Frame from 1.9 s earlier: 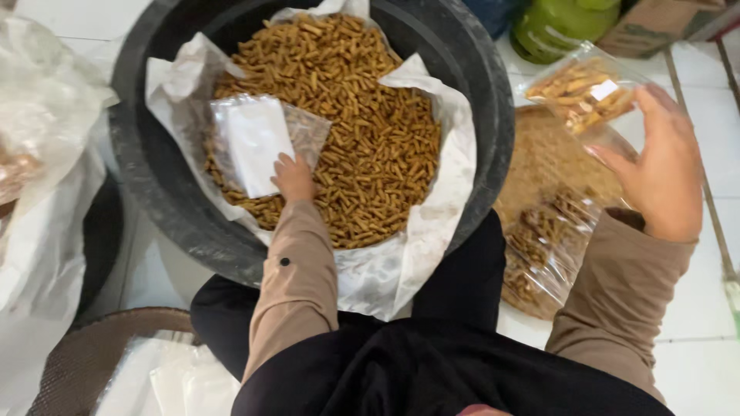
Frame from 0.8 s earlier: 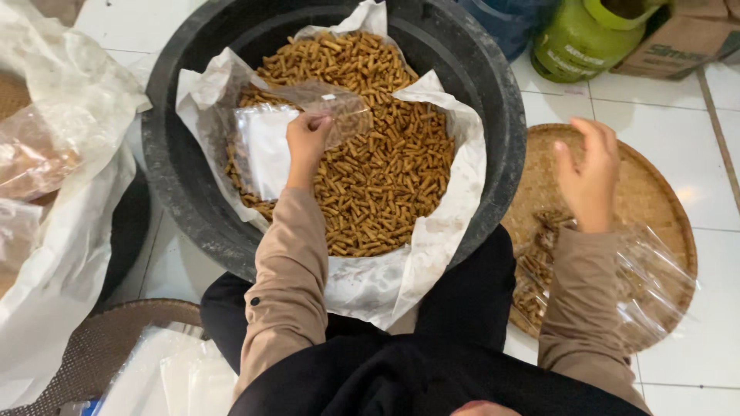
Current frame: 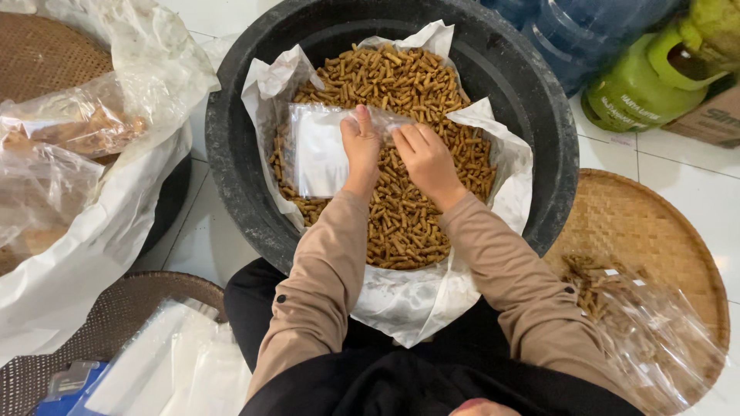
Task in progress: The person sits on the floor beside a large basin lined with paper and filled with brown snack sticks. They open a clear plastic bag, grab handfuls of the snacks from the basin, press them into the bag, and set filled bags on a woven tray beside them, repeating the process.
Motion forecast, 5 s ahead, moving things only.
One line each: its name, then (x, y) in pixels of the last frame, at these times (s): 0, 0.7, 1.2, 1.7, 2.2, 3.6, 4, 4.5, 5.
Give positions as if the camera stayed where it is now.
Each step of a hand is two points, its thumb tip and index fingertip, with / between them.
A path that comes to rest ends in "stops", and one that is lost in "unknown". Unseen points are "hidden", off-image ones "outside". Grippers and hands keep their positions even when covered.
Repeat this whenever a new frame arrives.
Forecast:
clear plastic snack bag: (358, 122) (394, 105) (392, 111) (312, 91) (344, 87) (373, 87) (364, 87) (377, 74) (372, 94)
handful of brown snack sticks: hidden hidden hidden hidden (376, 233) (401, 68) hidden hidden hidden
left hand: (360, 104)/(365, 119) (381, 99)/(398, 96) (383, 92)/(373, 82) (258, 81)/(252, 91) (282, 87)/(300, 91) (320, 96)/(352, 96) (310, 102)/(343, 103) (309, 82)/(355, 80) (308, 92)/(349, 86)
right hand: (403, 145)/(397, 130) (398, 142)/(384, 108) (391, 146)/(393, 98) (384, 175)/(391, 153) (377, 253)/(369, 234) (384, 47)/(391, 52) (390, 66)/(397, 68) (362, 220)/(353, 185) (374, 262)/(347, 248)

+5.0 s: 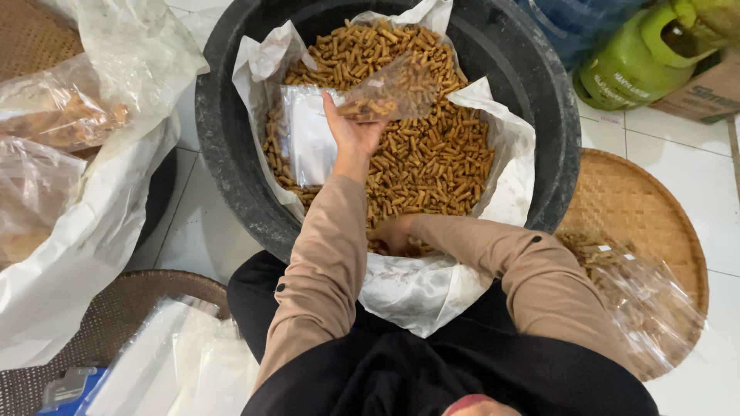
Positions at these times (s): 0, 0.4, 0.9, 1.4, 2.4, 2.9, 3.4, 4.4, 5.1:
clear plastic snack bag: (387, 95) (385, 91) (394, 95) (390, 94) (381, 103) (391, 97) (405, 93) (564, 115) (608, 329)
handful of brown snack sticks: hidden (410, 219) (451, 68) hidden hidden hidden hidden hidden hidden
left hand: (321, 94)/(361, 85) (320, 100)/(356, 88) (335, 100)/(368, 91) (322, 106)/(358, 86) (332, 99)/(343, 92) (349, 99)/(359, 88) (359, 99)/(369, 87) (429, 164)/(416, 135) (345, 174)/(342, 150)
right hand: (391, 265)/(363, 252) (422, 232)/(402, 228) (450, 86)/(430, 65) (444, 32)/(441, 9) (425, 203)/(413, 198) (413, 89)/(395, 73) (442, 99)/(432, 90) (551, 164)/(576, 122) (563, 334)/(589, 312)

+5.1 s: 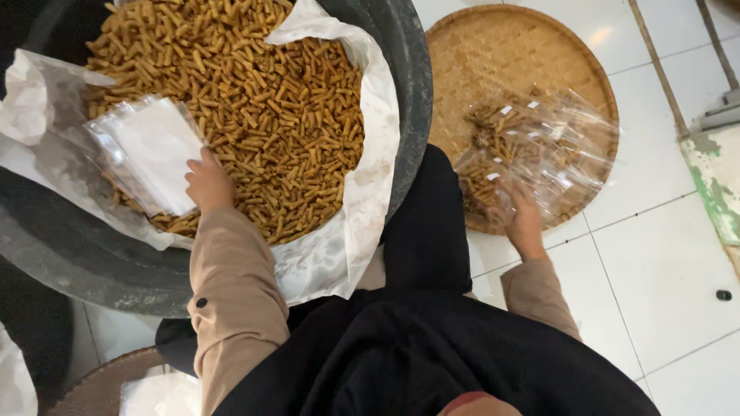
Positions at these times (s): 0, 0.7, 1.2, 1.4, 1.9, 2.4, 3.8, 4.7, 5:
clear plastic snack bag: (520, 187) (517, 200) (494, 195) hidden hidden hidden hidden hidden hidden
clear plastic snack bag: hidden hidden (156, 145) (156, 145) (193, 84) (206, 82) (134, 55) (216, 62) (222, 86)
left hand: (224, 171)/(205, 150) (241, 190)/(196, 153) (211, 166)/(185, 139) (201, 153)/(179, 137) (160, 77)/(157, 76) (171, 73)/(166, 85) (86, 116)/(137, 38) (207, 72)/(199, 45) (194, 66)/(157, 44)
right hand: (489, 210)/(502, 180) (500, 233)/(505, 228) (482, 128)/(482, 115) (356, 101)/(347, 87) (222, 98)/(204, 82) (227, 118)/(204, 107) (224, 101)/(172, 97) (211, 104)/(180, 62) (219, 122)/(184, 74)

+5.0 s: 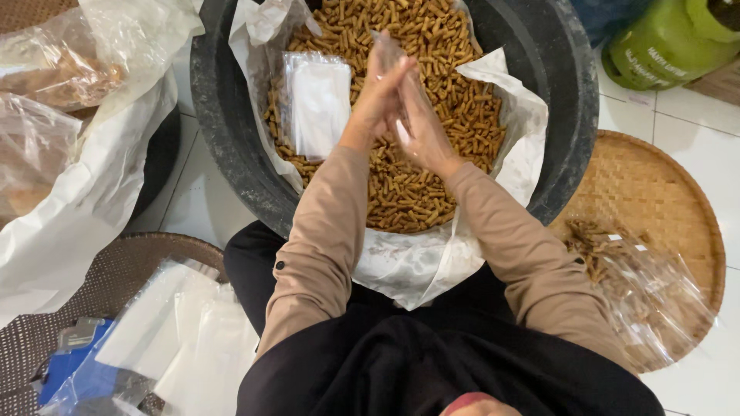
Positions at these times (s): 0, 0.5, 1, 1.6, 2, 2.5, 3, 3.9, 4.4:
clear plastic snack bag: (393, 87) (338, 62) (359, 53) (375, 68) (392, 71) (388, 63) (381, 54) stops
handful of brown snack sticks: hidden hidden hidden (412, 154) (428, 52) hidden hidden hidden hidden
left hand: (408, 64)/(382, 33) (280, 46)/(284, 49) (291, 64)/(324, 80) (311, 66)/(331, 87) (331, 68)/(339, 100) (328, 69)/(356, 73) (319, 67)/(356, 62) (298, 70)/(347, 58) (304, 76)/(347, 62)
right hand: (391, 113)/(398, 66) (392, 223)/(391, 181) (406, 239)/(394, 218) (416, 171)/(403, 160) (434, 73)/(427, 45) (402, 31)/(389, 11) (446, 6)/(444, 5) (390, 240)/(368, 224) (419, 177)/(405, 161)

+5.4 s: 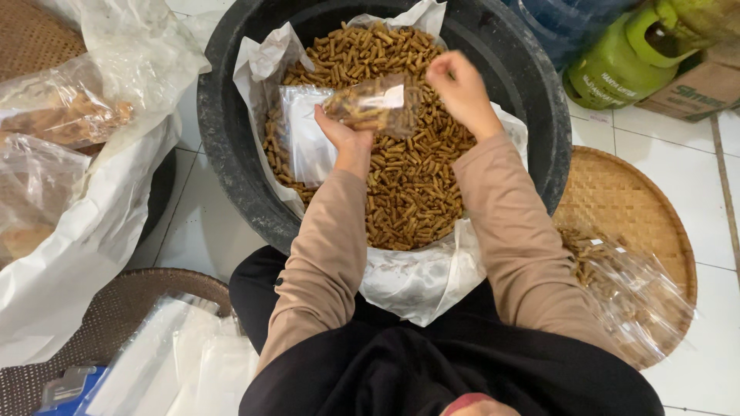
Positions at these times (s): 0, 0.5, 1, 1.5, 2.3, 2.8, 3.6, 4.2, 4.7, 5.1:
clear plastic snack bag: (372, 106) (390, 108) (592, 133) (607, 291) hidden hidden hidden hidden hidden hidden
clear plastic snack bag: hidden hidden hidden hidden (308, 130) (313, 129) (358, 92) (409, 86) (395, 125) (327, 112)
left hand: (313, 107)/(335, 91) (371, 93)/(383, 91) (383, 163)/(373, 135) (335, 174)/(339, 150) (324, 173)/(309, 139) (350, 134)/(349, 139) (377, 94)/(367, 94) (407, 114)/(404, 82) (387, 89)/(360, 81) (279, 79)/(267, 91)
right hand: (425, 72)/(431, 68) (417, 136)/(407, 107) (587, 180)/(628, 131) (570, 298)/(588, 265) (563, 197)/(570, 171) (389, 149)/(383, 133) (410, 135)/(387, 106) (413, 113)/(412, 77) (399, 116)/(400, 89) (397, 123)/(387, 117)

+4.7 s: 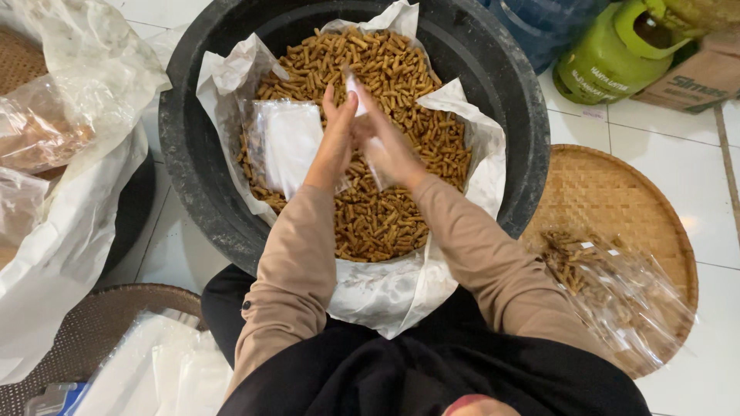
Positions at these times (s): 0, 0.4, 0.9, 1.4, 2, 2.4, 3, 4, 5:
clear plastic snack bag: (365, 129) (301, 119) (314, 117) (334, 126) (334, 125) (333, 130) (348, 121) (347, 117) (350, 109)
handful of brown snack sticks: hidden hidden hidden hidden hidden (400, 87) (382, 60) hidden hidden
left hand: (352, 95)/(330, 86) (246, 89)/(241, 100) (254, 116)/(273, 128) (273, 119)/(295, 134) (277, 128)/(303, 143) (275, 135)/(297, 132) (281, 137)/(302, 145) (289, 119)/(306, 126) (289, 126)/(320, 116)
right hand: (365, 121)/(368, 93) (368, 127)/(358, 122) (367, 58)/(382, 32) (361, 69)/(381, 37) (369, 92)/(378, 59) (395, 63)/(399, 58) (408, 31)/(380, 33) (367, 97)/(392, 75) (404, 28)/(402, 7)

